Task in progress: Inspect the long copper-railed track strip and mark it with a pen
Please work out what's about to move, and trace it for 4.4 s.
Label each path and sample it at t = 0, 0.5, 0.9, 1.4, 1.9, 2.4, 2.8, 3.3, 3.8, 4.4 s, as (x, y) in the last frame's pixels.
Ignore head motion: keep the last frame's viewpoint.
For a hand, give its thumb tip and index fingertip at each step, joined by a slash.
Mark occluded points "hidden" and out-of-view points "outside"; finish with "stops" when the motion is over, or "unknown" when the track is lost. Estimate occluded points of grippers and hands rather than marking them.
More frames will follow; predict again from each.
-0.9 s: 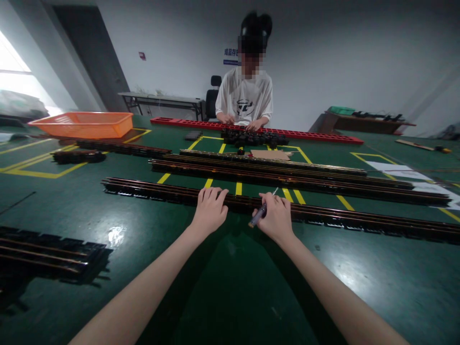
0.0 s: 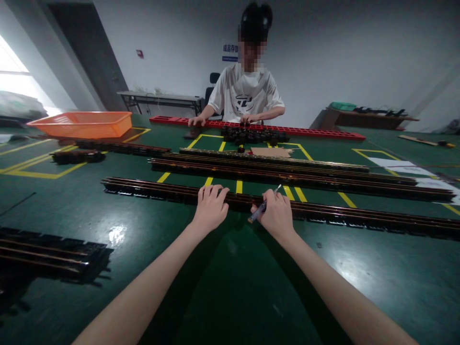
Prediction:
long black copper-railed track strip: (283, 208) (284, 208) (290, 209) (292, 209) (293, 210) (296, 210) (297, 211) (299, 211) (302, 212) (303, 213)
right hand: (255, 205)/(262, 202) (257, 205)/(262, 202) (270, 208)/(263, 203) (259, 207)/(261, 203) (264, 207)/(261, 202) (267, 205)/(259, 204) (257, 210)/(257, 202) (260, 208)/(259, 203) (265, 209)/(262, 205) (251, 205)/(259, 202)

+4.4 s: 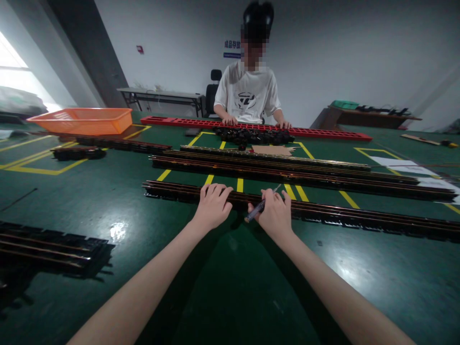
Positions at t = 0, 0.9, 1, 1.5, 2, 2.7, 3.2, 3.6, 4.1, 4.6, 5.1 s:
long black copper-railed track strip: (304, 211) (304, 211) (304, 211) (308, 212) (310, 211) (311, 212) (311, 213) (313, 212) (313, 212) stops
right hand: (252, 203)/(260, 200) (252, 202)/(259, 202) (253, 202)/(259, 202) (258, 205)/(258, 201) (263, 206)/(260, 203) (252, 205)/(262, 202) (250, 203)/(263, 200) (248, 203)/(262, 198) (250, 202)/(261, 199) (255, 204)/(259, 199) (261, 205)/(263, 199)

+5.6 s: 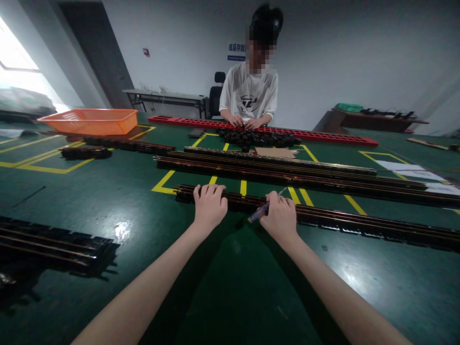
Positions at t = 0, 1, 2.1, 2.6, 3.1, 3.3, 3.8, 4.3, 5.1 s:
long black copper-railed track strip: (321, 217) (313, 216) (299, 212) stops
purple-gray marking pen: (263, 209) (261, 210) (224, 191) (218, 197) (215, 199) (215, 198) (219, 198) (220, 198) (223, 197)
left hand: (221, 195)/(226, 190) (190, 189)/(195, 183) (203, 200)/(200, 187) (200, 200)/(201, 186) (200, 199)/(201, 187) (200, 200)/(201, 186) (199, 199)/(201, 186) (202, 199)/(199, 188) (195, 196)/(196, 186)
right hand: (266, 207)/(265, 202) (260, 206)/(262, 202) (206, 184)/(211, 187) (202, 192)/(203, 194) (200, 195)/(200, 196) (202, 195)/(202, 196) (204, 194)/(204, 195) (204, 194)/(205, 194) (207, 193)/(208, 194)

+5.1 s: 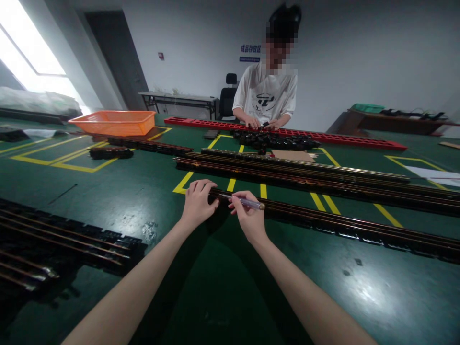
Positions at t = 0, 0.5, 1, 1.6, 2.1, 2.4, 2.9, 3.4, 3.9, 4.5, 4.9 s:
purple-gray marking pen: (247, 202) (248, 202) (254, 201) (251, 202) (255, 200) (258, 200) (267, 205) (272, 206) (274, 205) stops
left hand: (214, 198)/(216, 188) (211, 196)/(215, 188) (212, 196)/(216, 189) (213, 197)/(218, 191) (213, 198)/(221, 191) (216, 199)/(222, 190) (227, 203)/(224, 190) stops
right hand: (231, 197)/(231, 198) (232, 197)/(231, 198) (238, 195)/(237, 198) (233, 198)/(235, 199) (236, 196)/(237, 198) (239, 196)/(240, 199) (248, 201)/(249, 202) (251, 201)/(253, 203) (253, 201)/(255, 203) (253, 201)/(255, 202) (256, 200)/(258, 201)

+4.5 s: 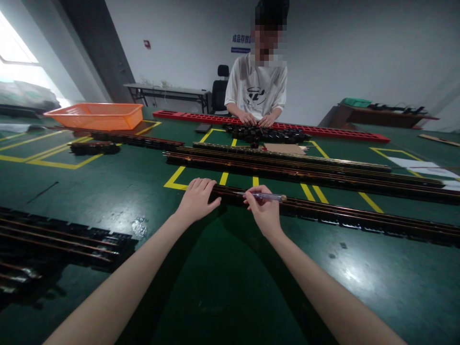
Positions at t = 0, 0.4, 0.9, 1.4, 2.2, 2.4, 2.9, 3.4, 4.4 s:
purple-gray marking pen: (265, 196) (268, 196) (271, 195) (268, 192) (262, 189) (265, 190) (270, 194) (273, 193) (275, 193)
left hand: (220, 196)/(215, 185) (220, 196)/(215, 184) (220, 196)/(215, 185) (220, 193)/(213, 187) (214, 190)/(215, 186) stops

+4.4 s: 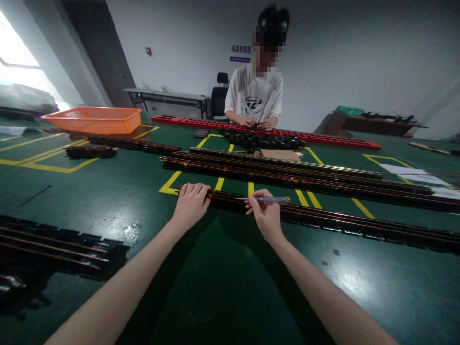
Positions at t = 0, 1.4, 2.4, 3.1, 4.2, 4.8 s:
left hand: (207, 195)/(209, 190) (206, 195)/(211, 190) (210, 199)/(215, 189) (220, 199)/(215, 191) (213, 196)/(215, 189) (213, 196)/(215, 189)

